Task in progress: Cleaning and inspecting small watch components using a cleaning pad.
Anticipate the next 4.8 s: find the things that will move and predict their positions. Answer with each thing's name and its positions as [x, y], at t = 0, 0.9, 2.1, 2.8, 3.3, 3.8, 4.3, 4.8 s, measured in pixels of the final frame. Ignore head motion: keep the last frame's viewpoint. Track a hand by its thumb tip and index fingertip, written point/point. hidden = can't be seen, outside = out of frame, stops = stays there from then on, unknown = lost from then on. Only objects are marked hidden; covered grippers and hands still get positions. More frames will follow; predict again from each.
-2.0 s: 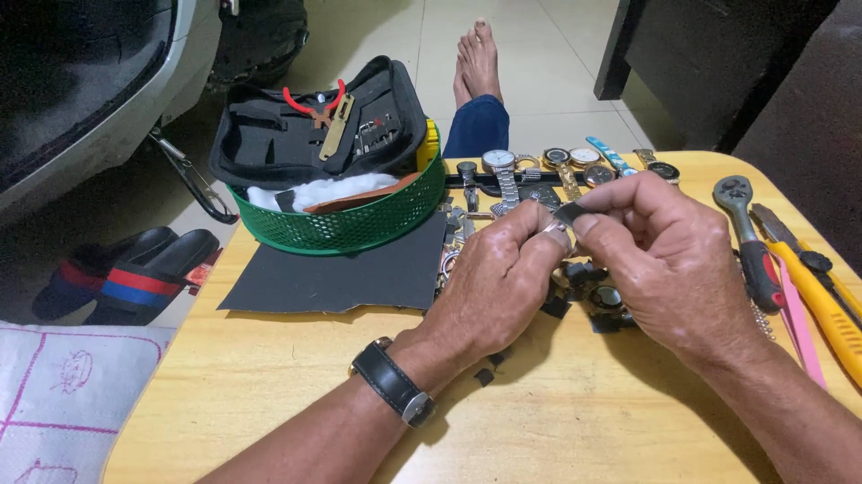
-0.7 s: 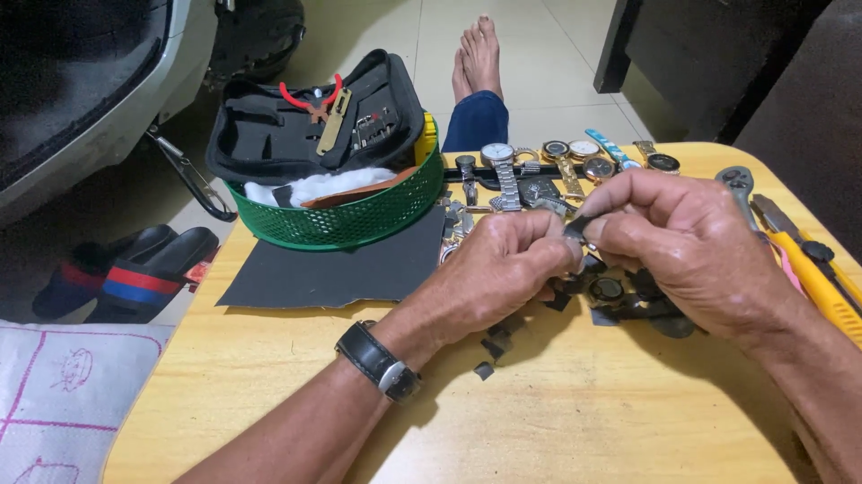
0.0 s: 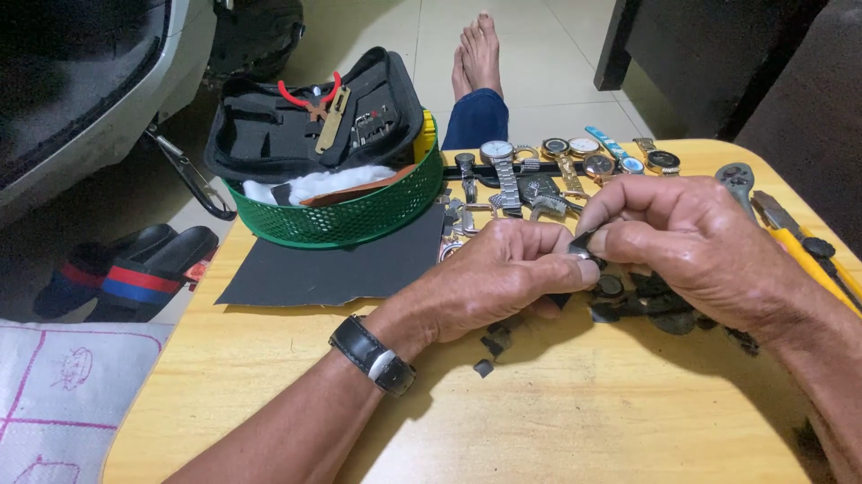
silver metal watch case: [578, 258] [573, 243] [570, 241] [566, 226] [569, 246] [573, 267] [572, 262] [551, 203]
small dark abrasive pad: [582, 243] [588, 235] [578, 225] [581, 212] [575, 233] [578, 259] [576, 252] [614, 198]
left hand: [589, 277]/[573, 286] [581, 264]/[568, 274] [583, 266]/[563, 271] [576, 250]/[570, 254] [587, 271]/[565, 278] [588, 290]/[568, 295] [588, 285]/[564, 289] [562, 229]/[556, 229]
right hand: [607, 242]/[587, 243] [612, 234]/[595, 236] [602, 228]/[587, 218] [605, 219]/[590, 211] [601, 232]/[583, 231] [599, 255]/[583, 258] [600, 248]/[581, 253] [638, 201]/[622, 194]

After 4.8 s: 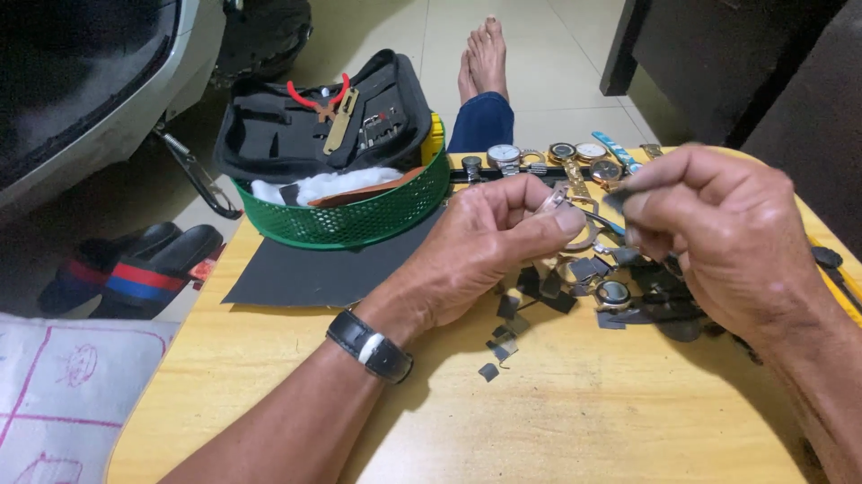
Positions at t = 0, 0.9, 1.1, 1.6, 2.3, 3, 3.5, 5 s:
silver metal watch case: [555, 204] [563, 228] [565, 229] [565, 228] [566, 228] [555, 216] [555, 228] [559, 244]
small dark abrasive pad: [617, 200] [574, 206] [574, 209] [578, 210] [582, 215] [571, 202] [569, 207] [573, 237]
left hand: [566, 231]/[559, 231] [582, 248]/[566, 256] [585, 248]/[569, 262] [586, 244]/[570, 253] [583, 244]/[565, 259] [577, 238]/[578, 238] [572, 240]/[573, 255] [576, 266]/[564, 275]
right hand: [642, 204]/[626, 196] [596, 216]/[588, 203] [597, 219]/[587, 207] [603, 220]/[589, 212] [607, 219]/[597, 220] [592, 213]/[591, 200] [588, 222]/[587, 208] [599, 237]/[583, 227]

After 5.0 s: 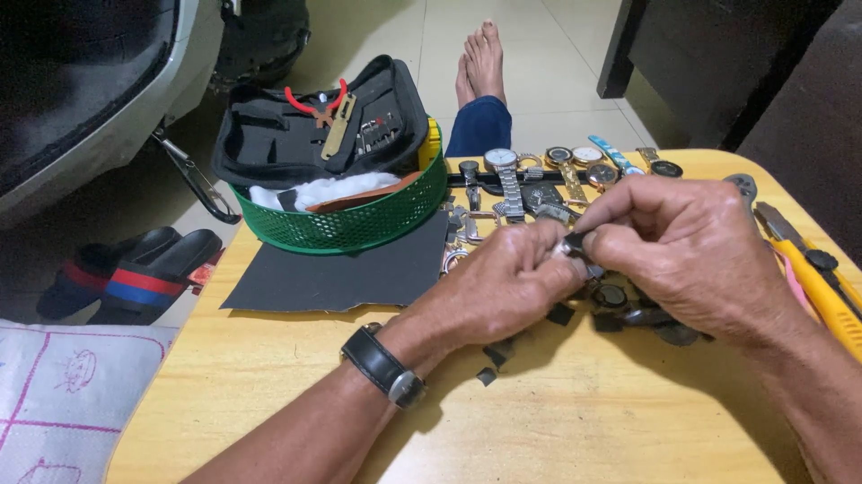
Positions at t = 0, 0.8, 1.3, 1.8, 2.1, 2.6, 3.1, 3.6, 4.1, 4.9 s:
silver metal watch case: [562, 249] [563, 249] [566, 254] [564, 249] [551, 218] [550, 211] [558, 218] [568, 233] [560, 225] [549, 212]
small dark abrasive pad: [575, 242] [578, 243] [571, 240] [573, 238] [598, 232] [583, 197] [589, 196] [572, 208] [591, 198] [600, 190]
left hand: [578, 271]/[566, 280] [579, 275]/[561, 282] [580, 275]/[572, 285] [576, 271]/[567, 278] [564, 245]/[573, 246] [562, 242]/[577, 230] [566, 246]/[577, 256] [571, 242]/[569, 279] [566, 237]/[571, 270] [575, 243]/[584, 224]
right hand: [601, 241]/[586, 232] [603, 242]/[586, 230] [595, 239]/[580, 230] [597, 237]/[583, 228] [625, 233]/[610, 229] [601, 212]/[593, 195] [606, 210]/[608, 198] [595, 216]/[591, 202] [613, 209]/[608, 197] [621, 200]/[624, 182]

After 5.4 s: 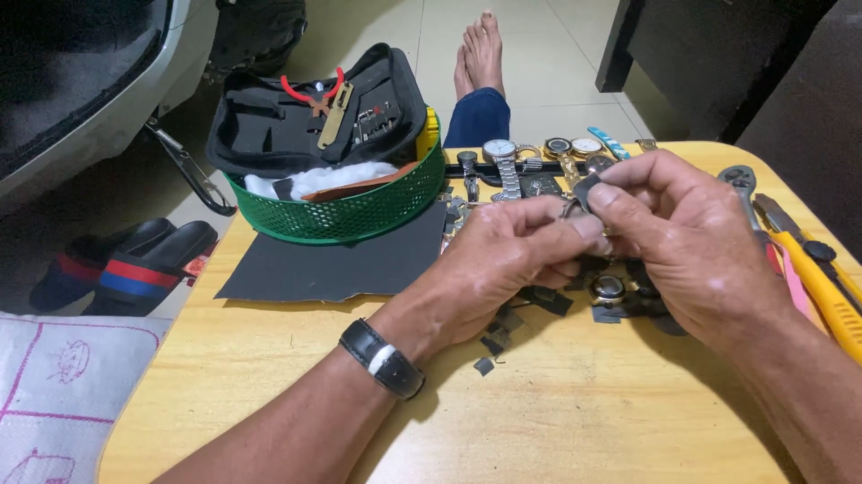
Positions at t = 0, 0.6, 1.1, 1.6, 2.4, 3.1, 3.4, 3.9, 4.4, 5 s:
small dark abrasive pad: [586, 190] [581, 196] [581, 199] [583, 203] [590, 189] [579, 196] [575, 198] stops
left hand: [588, 238]/[578, 250] [582, 235]/[589, 242] [577, 241]/[584, 250] [561, 222]/[569, 225] [565, 219]/[578, 217] [567, 223]/[579, 226] [565, 225]/[578, 230] [557, 212]/[569, 225] [558, 214]/[567, 230] [558, 211]/[568, 223]
right hand: [601, 203]/[599, 187] [609, 204]/[606, 192] [607, 205]/[605, 194] [607, 210]/[600, 195] [612, 198]/[605, 171] [608, 204]/[601, 190] [603, 208]/[600, 196] [600, 206]/[598, 194] [597, 211]/[592, 201] [596, 206]/[591, 199]

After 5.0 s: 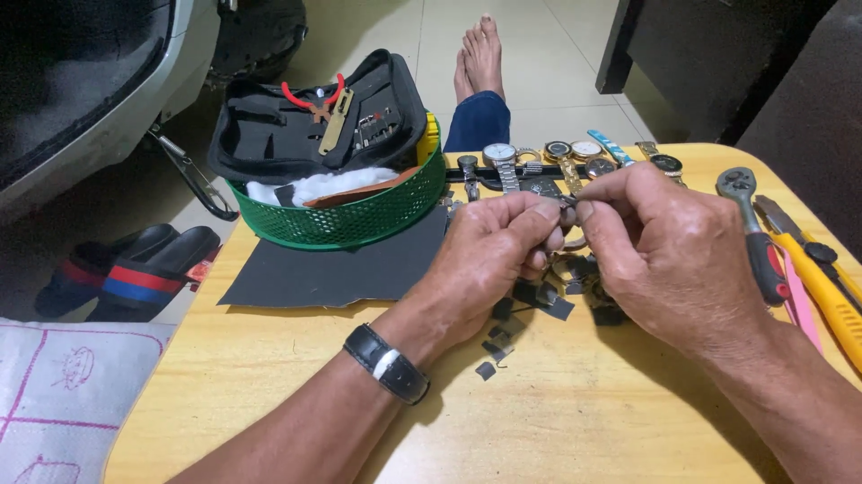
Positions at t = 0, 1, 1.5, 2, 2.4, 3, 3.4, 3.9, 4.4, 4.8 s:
silver metal watch case: [566, 210] [568, 209] [533, 183] [563, 194] [562, 201] [549, 221] [557, 216] [557, 216] stops
small dark abrasive pad: [570, 200] [569, 198] [596, 177] [579, 177] [571, 190] [573, 204] [561, 200] stops
left hand: [556, 214]/[567, 226] [563, 218]/[573, 235] [531, 189]/[547, 185] [555, 210]/[570, 194] [552, 204]/[571, 213] [532, 200]/[549, 216] [546, 204]/[562, 228] [549, 207]/[555, 233] [554, 211]/[562, 237] [554, 209]/[562, 236]
right hand: [594, 209]/[589, 202] [593, 205]/[587, 201] [623, 186]/[623, 178] [601, 191]/[602, 178] [592, 203]/[589, 192] [599, 211]/[593, 203] [584, 209]/[580, 204] stops

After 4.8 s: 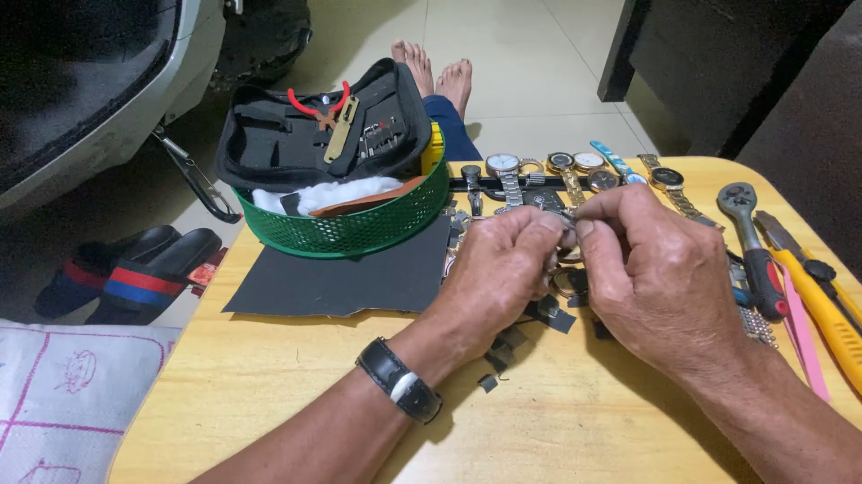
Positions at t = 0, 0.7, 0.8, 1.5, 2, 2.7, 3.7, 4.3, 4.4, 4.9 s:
silver metal watch case: [567, 229] [558, 224] [559, 223] [560, 223] [559, 224] [561, 223] [563, 222] [555, 204] [560, 211] [569, 214]
small dark abrasive pad: [570, 216] [563, 214] [565, 215] [564, 214] [565, 217] [566, 218] [568, 211] [591, 192] [587, 194] [583, 200]
left hand: [558, 224]/[565, 251] [547, 219]/[559, 245] [545, 218]/[558, 244] [549, 219]/[558, 244] [549, 220]/[560, 248] [549, 222]/[559, 250] [549, 217]/[563, 240] [539, 205]/[558, 224] [551, 206]/[562, 230] [558, 217]/[568, 235]
right hand: [591, 225]/[586, 220] [582, 226]/[576, 220] [582, 229]/[577, 224] [583, 229]/[576, 221] [582, 233]/[577, 224] [583, 228]/[580, 221] [585, 216]/[582, 212] [611, 206]/[610, 192] [607, 210]/[604, 195] [602, 213]/[596, 200]

